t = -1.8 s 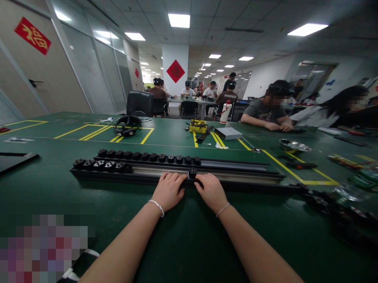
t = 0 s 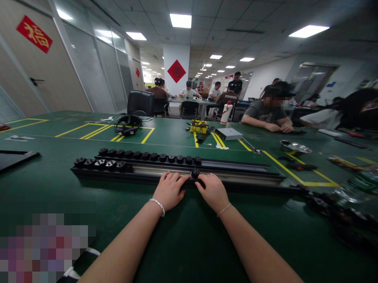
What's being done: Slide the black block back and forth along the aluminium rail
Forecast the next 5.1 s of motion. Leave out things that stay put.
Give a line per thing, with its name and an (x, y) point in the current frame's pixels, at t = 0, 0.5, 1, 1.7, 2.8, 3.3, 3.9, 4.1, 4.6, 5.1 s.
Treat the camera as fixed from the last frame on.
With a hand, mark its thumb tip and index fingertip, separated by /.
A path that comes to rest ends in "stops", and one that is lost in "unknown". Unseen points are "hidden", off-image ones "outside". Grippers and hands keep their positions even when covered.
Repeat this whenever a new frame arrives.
left hand: (184, 191)/(190, 176) (184, 190)/(190, 176) (186, 188)/(190, 176) (190, 189)/(192, 177) stops

